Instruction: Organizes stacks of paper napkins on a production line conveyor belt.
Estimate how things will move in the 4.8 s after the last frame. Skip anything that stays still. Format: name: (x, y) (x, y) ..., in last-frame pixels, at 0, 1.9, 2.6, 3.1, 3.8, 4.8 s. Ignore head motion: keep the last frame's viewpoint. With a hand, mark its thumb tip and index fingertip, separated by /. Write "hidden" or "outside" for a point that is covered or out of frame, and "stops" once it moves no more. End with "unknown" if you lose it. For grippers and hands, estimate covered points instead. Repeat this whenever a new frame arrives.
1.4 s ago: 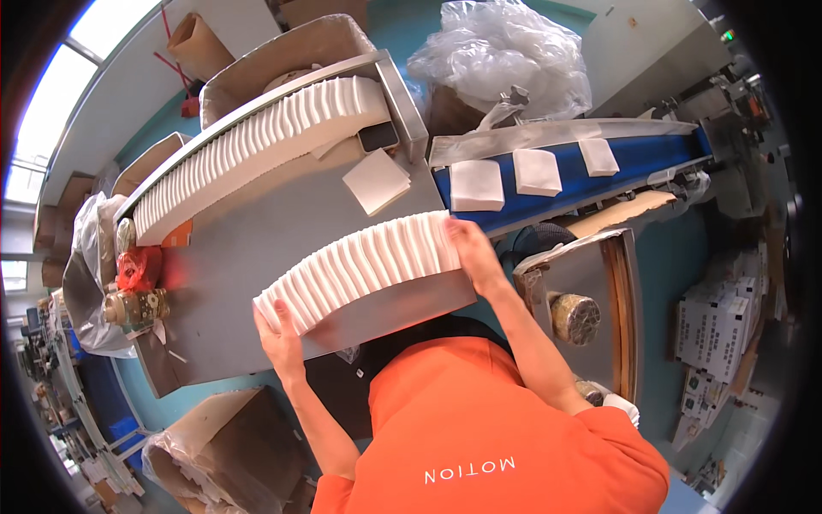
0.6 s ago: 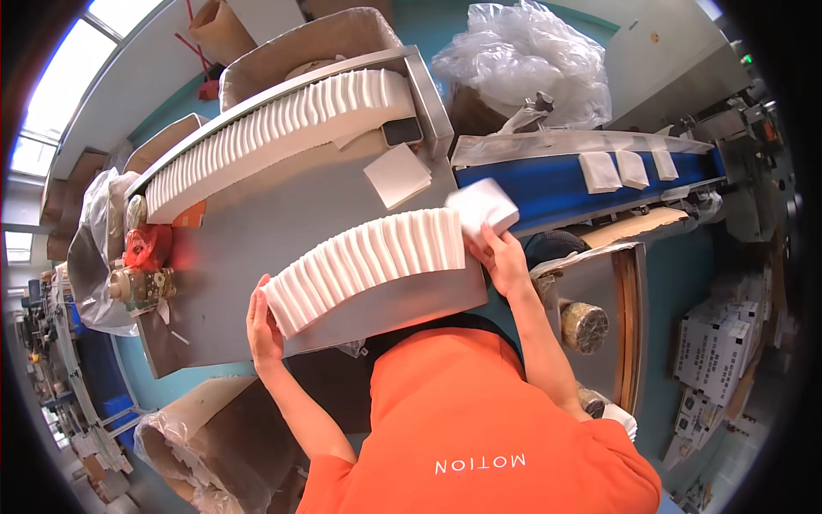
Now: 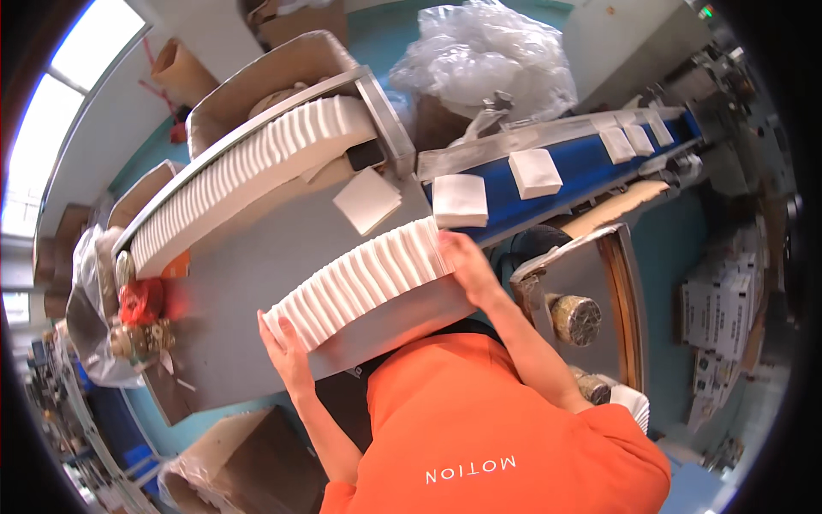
row of folded white napkins: (360, 280) (366, 269) (366, 270) (369, 272) (372, 269) (344, 273)
small stack of white napkins: hidden hidden (437, 251) (508, 180) hidden hidden
small stack of white napkins: hidden hidden hidden (434, 258) (521, 177) hidden
left hand: (280, 319)/(263, 311) (350, 290)/(294, 276) (358, 290)/(298, 278) (370, 287)/(304, 273) (390, 277)/(324, 251) (367, 287)/(325, 253)
right hand: (432, 242)/(430, 240) (416, 245)/(415, 244) (433, 252)/(427, 245) (433, 252)/(426, 251) (448, 235)/(436, 242) (310, 148)/(326, 130)

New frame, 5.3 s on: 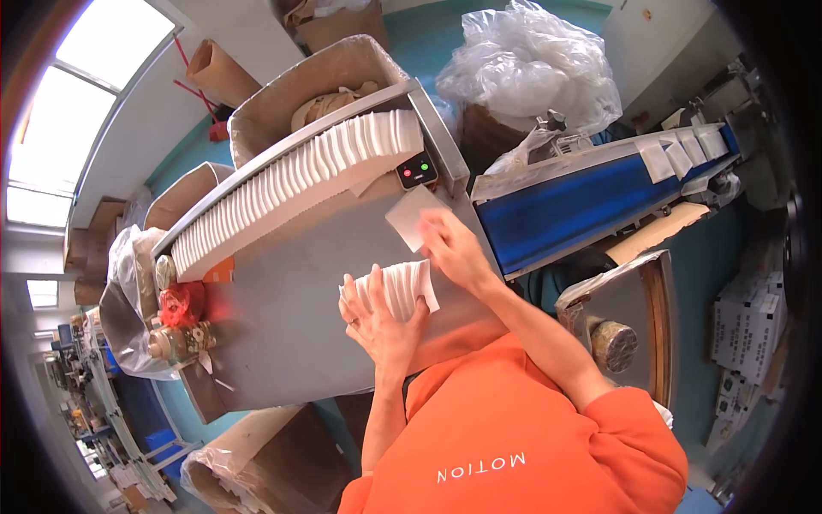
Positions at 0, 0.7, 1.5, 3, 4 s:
row of folded white napkins: (396, 290) (452, 277) (436, 281) (444, 278) (452, 284)
left hand: (419, 301)/(378, 269) (467, 299)/(410, 265) (465, 297)/(416, 261) (468, 294)/(421, 263) (476, 304)/(449, 267)
right hand: (420, 229)/(430, 215) (479, 261)/(483, 254) (481, 281)/(471, 282) (497, 268)/(490, 263) (495, 261)/(487, 262)

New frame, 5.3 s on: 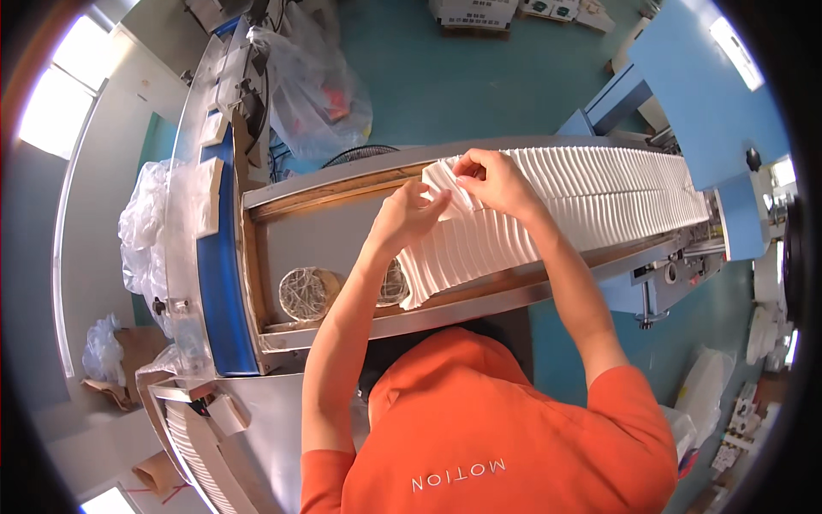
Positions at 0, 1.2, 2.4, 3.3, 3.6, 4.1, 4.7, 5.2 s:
row of folded white napkins: (447, 184) (440, 187) (427, 193) hidden hidden hidden hidden hidden
creased stack of white napkins: hidden hidden hidden (449, 181) (409, 151) (388, 161) (263, 393) (275, 475)
tape-wrapped cylindrical weight: (308, 294) (308, 294) (308, 294) (308, 294) (308, 294) (349, 219) (393, 211) (393, 211)
left hand: (449, 194)/(424, 194) (444, 189)/(430, 190) (423, 194)/(425, 191) (403, 183)/(406, 187) (420, 203)/(424, 199) (302, 229)/(319, 224) (257, 410)/(254, 394) (287, 478)/(276, 464)
right hand: (459, 177)/(461, 173) (449, 174)/(448, 175) (452, 179)/(445, 179) (450, 168)/(461, 172) (438, 136)/(421, 146) (401, 148)/(388, 159) (241, 411)/(230, 399) (261, 473)/(255, 476)

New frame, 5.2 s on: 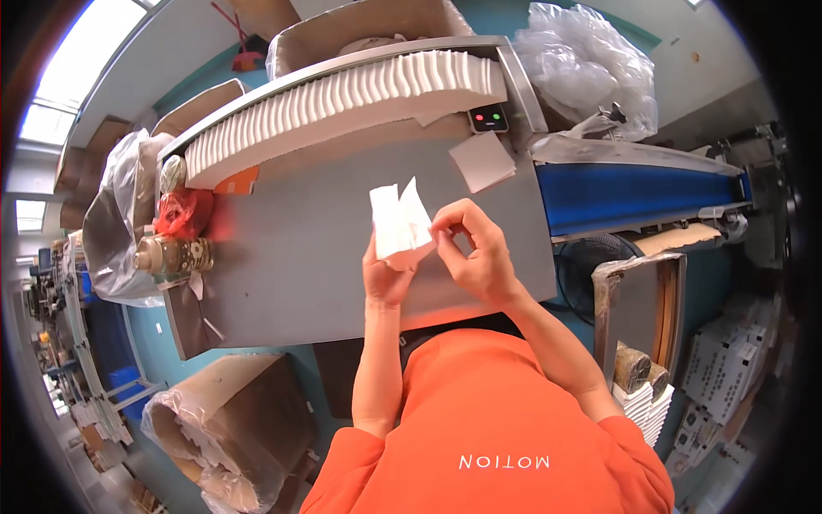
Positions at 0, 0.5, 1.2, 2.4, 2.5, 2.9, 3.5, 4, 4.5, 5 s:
creased stack of white napkins: (399, 224) (343, 248) (405, 222) (638, 196) (638, 196) (638, 196) (638, 196) hidden hidden hidden
left hand: (376, 229)/(395, 211) (329, 256)/(336, 230) (397, 221)/(397, 207) (310, 161)/(311, 153) (288, 146)/(281, 143) (602, 264)/(617, 250) (602, 411)/(617, 419) (604, 392)/(617, 405) stops
right hand: (445, 231)/(444, 223) (502, 164)/(511, 155) (508, 161)/(512, 161) (568, 235)/(583, 232) (547, 267)/(553, 260) (630, 383)/(632, 381) (605, 432)/(625, 433) (605, 419)/(620, 425) stops

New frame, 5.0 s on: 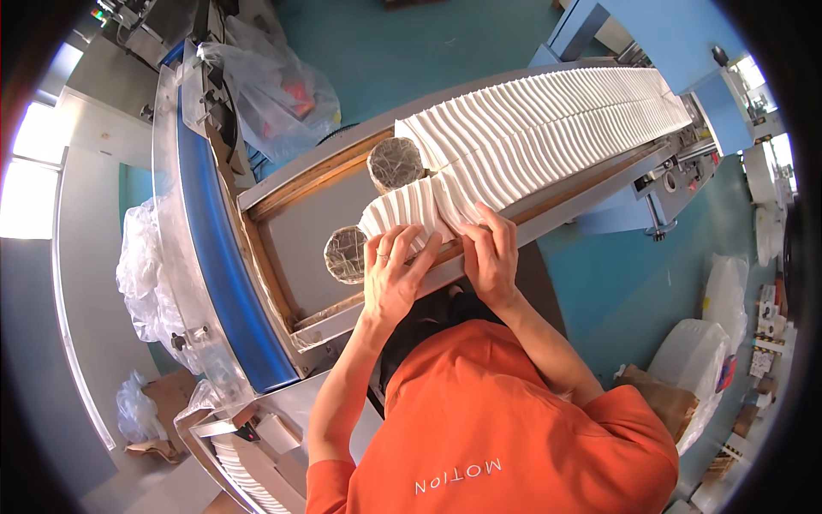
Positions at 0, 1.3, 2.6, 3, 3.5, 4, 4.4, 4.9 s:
small stack of white napkins: hidden (332, 424) (328, 466) (324, 462) (310, 442) (320, 428) (312, 433) (230, 352)
left hand: (423, 264)/(437, 236) (326, 443)/(316, 450) (345, 464)/(334, 458) (344, 463)/(329, 458) (326, 444)/(310, 442) (335, 422)/(308, 435) (307, 449)/(306, 434) outside
right hand: (468, 234)/(467, 224) (320, 413)/(303, 409) (273, 404)/(268, 399) (271, 412)/(270, 412) (314, 447)/(293, 439) (336, 415)/(307, 418) (326, 412)/(304, 417) (287, 383)/(272, 375)

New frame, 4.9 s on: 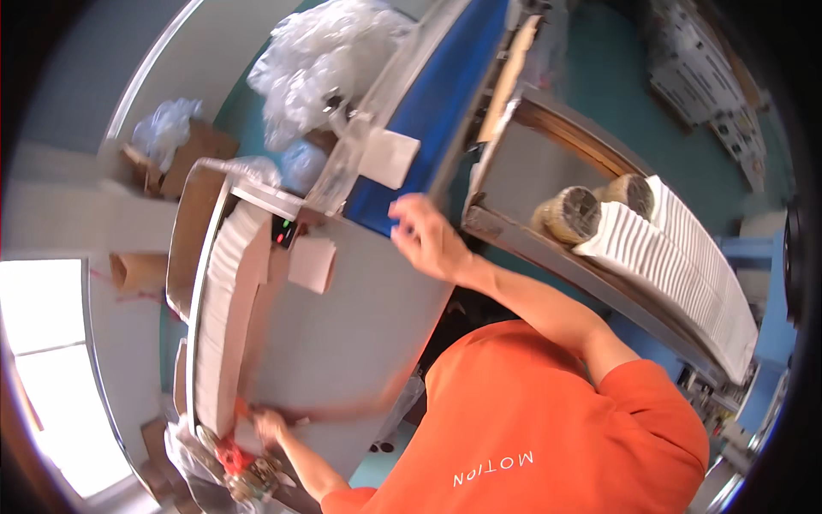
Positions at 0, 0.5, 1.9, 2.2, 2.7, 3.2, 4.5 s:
tape-wrapped cylindrical weight: (569, 215) (569, 215) (569, 215) (569, 215) (569, 215) (569, 215) (675, 297)
long row of folded white napkins: (642, 257) (642, 257) (634, 262) (626, 256) (360, 395) (333, 361) (323, 360)
left hand: (259, 406)/(252, 408) (527, 253)/(534, 249) (558, 213)/(542, 191) (545, 230)/(524, 190) (398, 455)/(384, 449) (402, 407)/(399, 395) (353, 378)/(359, 367)
right hand: (400, 233)/(399, 214) (596, 286)/(601, 278) (668, 301)/(672, 301) (683, 305)/(700, 285) (350, 338)/(331, 294) (320, 311)/(303, 284) (650, 324)/(661, 319)

